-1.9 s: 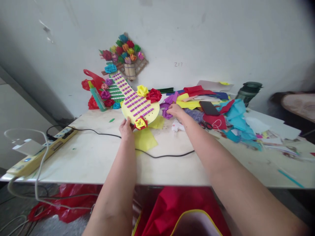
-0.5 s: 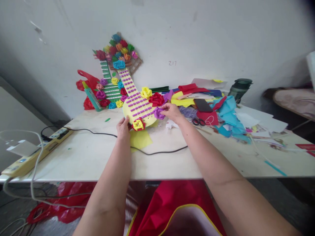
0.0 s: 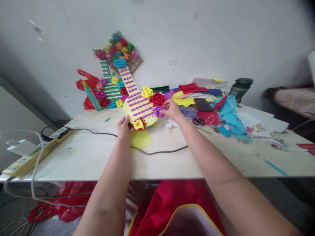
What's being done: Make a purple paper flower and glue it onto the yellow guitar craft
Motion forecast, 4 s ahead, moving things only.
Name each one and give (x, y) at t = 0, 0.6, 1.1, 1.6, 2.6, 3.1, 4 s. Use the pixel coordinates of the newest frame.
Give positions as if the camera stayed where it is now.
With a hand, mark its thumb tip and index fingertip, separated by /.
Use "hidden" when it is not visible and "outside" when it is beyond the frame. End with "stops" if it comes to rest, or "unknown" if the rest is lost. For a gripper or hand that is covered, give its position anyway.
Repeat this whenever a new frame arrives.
right hand: (160, 111)/(164, 104) (160, 109)/(165, 96) (161, 108)/(167, 94) (161, 109)/(162, 106) stops

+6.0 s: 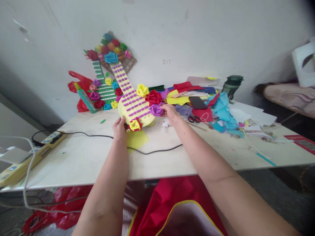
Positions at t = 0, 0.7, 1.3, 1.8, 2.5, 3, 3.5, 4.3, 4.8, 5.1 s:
purple paper flower: (156, 110) (157, 111) (157, 111) (157, 111) (157, 112) (157, 112) (159, 111) (157, 111) (151, 104) (150, 103)
right hand: (161, 107)/(161, 108) (158, 112)/(158, 112) (158, 111)/(159, 111) (158, 111)/(158, 111) (157, 112)/(159, 112) (158, 112)/(158, 113) (159, 111)/(160, 112) (157, 111)/(158, 111) (158, 110)/(156, 113) (156, 118)/(155, 118)

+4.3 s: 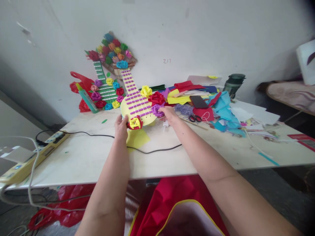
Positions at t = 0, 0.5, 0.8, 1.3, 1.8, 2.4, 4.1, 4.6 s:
yellow paper guitar craft: (136, 102) (129, 102) stops
purple paper flower: (157, 110) (151, 103) (151, 103) (149, 102) (148, 102) (150, 103) stops
thin wooden stick: (195, 125) (195, 125) (195, 125) (195, 125) (195, 125) (195, 125) hidden (176, 107)
left hand: (128, 115)/(127, 113) (125, 116)/(124, 115) stops
right hand: (158, 110)/(158, 110) (158, 110)/(156, 113) (156, 117)/(156, 118) (148, 113)/(152, 118) (160, 104)/(160, 110) (166, 97)/(165, 100) unknown

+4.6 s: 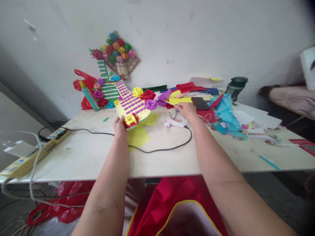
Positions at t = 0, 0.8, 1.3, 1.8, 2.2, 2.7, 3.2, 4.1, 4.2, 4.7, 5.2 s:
purple paper flower: (151, 104) (145, 102) (145, 102) (150, 105) (151, 106) (151, 107) (152, 107) (154, 109) stops
thin wooden stick: (178, 108) (160, 117) (159, 115) (172, 107) (173, 107) (171, 107) stops
right hand: (176, 106)/(177, 108) (155, 111)/(155, 112) (156, 111)/(155, 113) (171, 107)/(170, 106) (171, 107)/(170, 108) (171, 107)/(170, 108) (171, 109)/(170, 109) stops

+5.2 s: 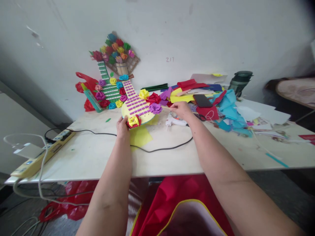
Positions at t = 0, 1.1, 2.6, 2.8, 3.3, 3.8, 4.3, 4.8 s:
yellow paper guitar craft: (135, 104) (135, 104) (134, 103) (132, 103) (130, 103) stops
purple paper flower: (156, 108) (155, 107) (154, 106) (152, 105) (150, 103) stops
thin wooden stick: (172, 108) (170, 108) (171, 108) (171, 107) (171, 106) (168, 112) (168, 111) (168, 116)
right hand: (171, 109)/(170, 109) (169, 108)/(168, 110) (169, 108)/(168, 109) (170, 107)/(170, 109) (168, 104)/(171, 110) (164, 112)/(167, 113) (167, 112)/(168, 113) (161, 110)/(164, 112)

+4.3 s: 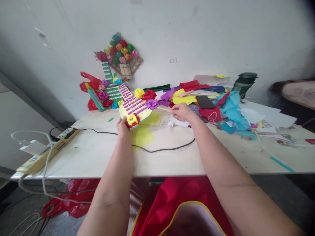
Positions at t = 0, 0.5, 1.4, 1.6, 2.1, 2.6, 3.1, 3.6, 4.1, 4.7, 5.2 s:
thin wooden stick: (171, 112) (171, 117) (169, 121) (170, 121) (168, 122) (168, 123) (165, 123) (162, 125) (160, 126) stops
right hand: (170, 112)/(171, 113) (164, 111)/(166, 113) (161, 116)/(165, 117) (159, 117)/(164, 119) (160, 118)/(163, 120) (160, 118)/(162, 119) (157, 116)/(158, 118) (156, 117)/(157, 118) (154, 117)/(156, 118) stops

